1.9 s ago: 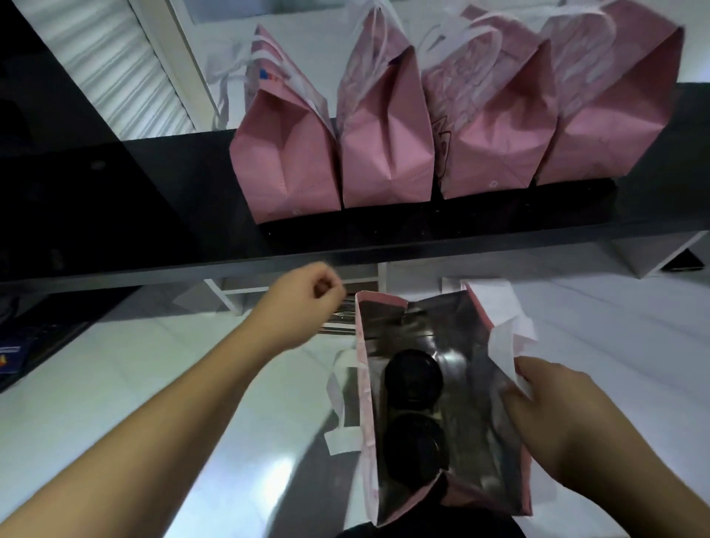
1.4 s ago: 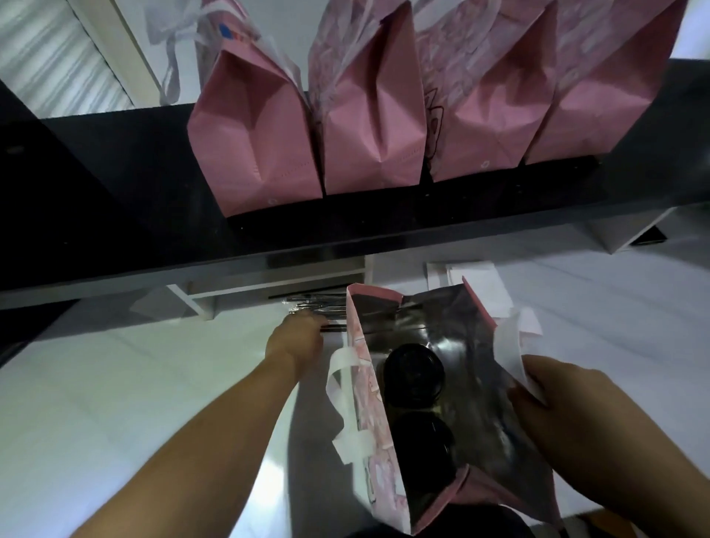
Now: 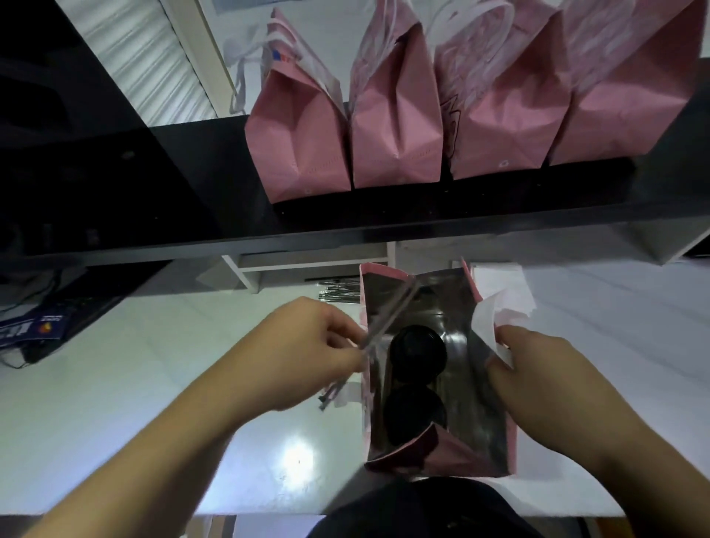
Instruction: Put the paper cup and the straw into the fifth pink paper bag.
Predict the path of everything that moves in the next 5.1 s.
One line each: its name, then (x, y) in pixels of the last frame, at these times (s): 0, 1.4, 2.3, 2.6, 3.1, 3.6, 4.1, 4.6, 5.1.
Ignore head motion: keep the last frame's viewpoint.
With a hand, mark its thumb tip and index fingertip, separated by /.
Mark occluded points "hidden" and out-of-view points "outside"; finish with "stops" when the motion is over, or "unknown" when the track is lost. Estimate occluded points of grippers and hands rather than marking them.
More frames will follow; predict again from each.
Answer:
pink bag with white handles and cat print: (436, 375) (423, 369) (426, 362) (427, 354) (428, 348) (427, 343) (427, 342) (429, 341) (427, 354)
white paper napkin: (503, 286) (503, 286) (503, 286) (503, 286) (503, 286) (488, 272) (489, 277) (498, 260) (446, 308)
left hand: (361, 353)/(370, 351) (342, 318)/(330, 336) (352, 292)/(363, 288) (349, 293)/(361, 287) (355, 303)/(366, 297) (353, 296)/(362, 295) (350, 294)/(360, 294) (351, 288)/(361, 289) (347, 275)/(361, 284)
right hand: (491, 352)/(485, 351) (480, 292)/(463, 293) (480, 292)/(445, 257) (516, 280)/(505, 277) (487, 303)/(491, 288) (490, 296)/(496, 294) (498, 290)/(500, 294) (516, 255)/(511, 261) (478, 287)/(451, 287)

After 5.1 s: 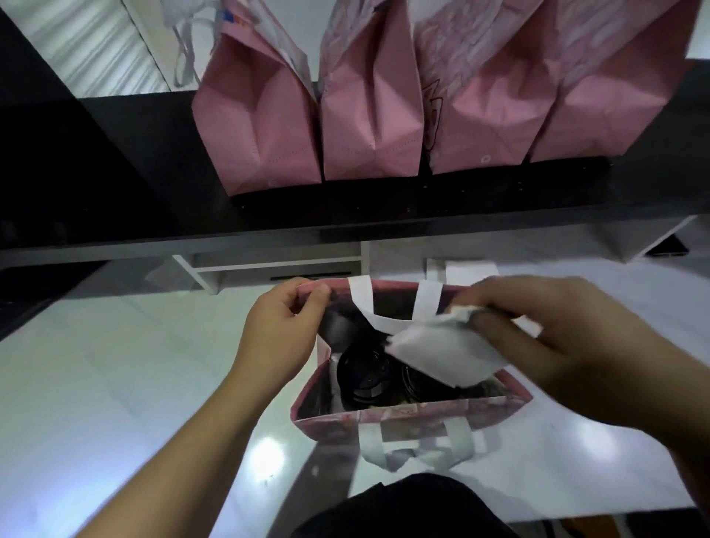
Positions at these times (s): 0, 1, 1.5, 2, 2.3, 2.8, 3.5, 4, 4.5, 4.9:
pink bag with white handles and cat print: (408, 372) (381, 378) (415, 382) (414, 386) (413, 393) stops
white paper napkin: (446, 349) (392, 387) (413, 378) (413, 378) hidden hidden hidden hidden hidden hidden
left hand: (319, 283)/(334, 294) (325, 290)/(340, 295) (337, 335)/(335, 297) (329, 406)/(338, 355) (330, 389)/(346, 360) (336, 377)/(330, 332) (332, 361)/(351, 355) (376, 357)/(379, 351) (382, 360)/(384, 357) (352, 363)/(358, 351)
right hand: (475, 312)/(442, 308) (394, 361)/(379, 345) (491, 424)/(477, 351) (479, 392)/(462, 357) (473, 368)/(461, 357) (473, 359)/(479, 326) (477, 361)/(474, 352) (434, 354)/(429, 353) (459, 356)/(450, 358) (482, 369)/(479, 360)

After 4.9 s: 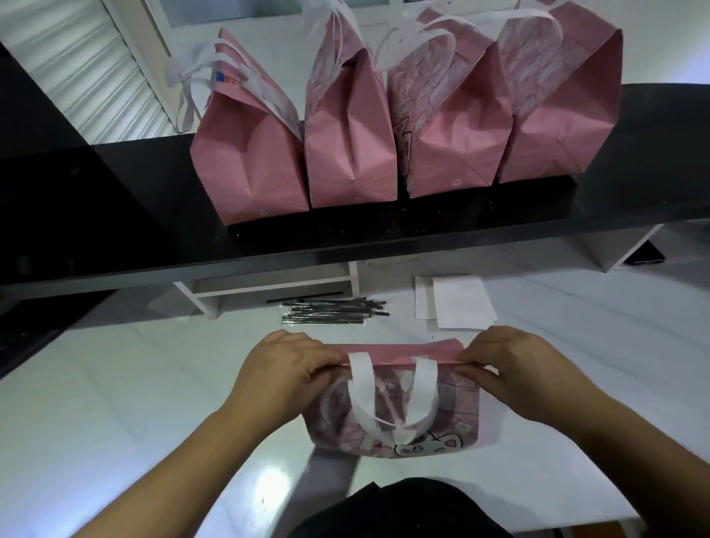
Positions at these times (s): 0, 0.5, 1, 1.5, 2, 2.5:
pink bag with white handles and cat print: (392, 402) (390, 403) (396, 405) (591, 363) outside outside
left hand: (338, 375)/(344, 363) (311, 364)/(323, 356) (327, 325)/(332, 311) (505, 325)/(514, 308) outside outside
right hand: (460, 375)/(457, 367) (454, 378)/(453, 365) (454, 378)/(443, 381) (709, 328)/outside outside outside

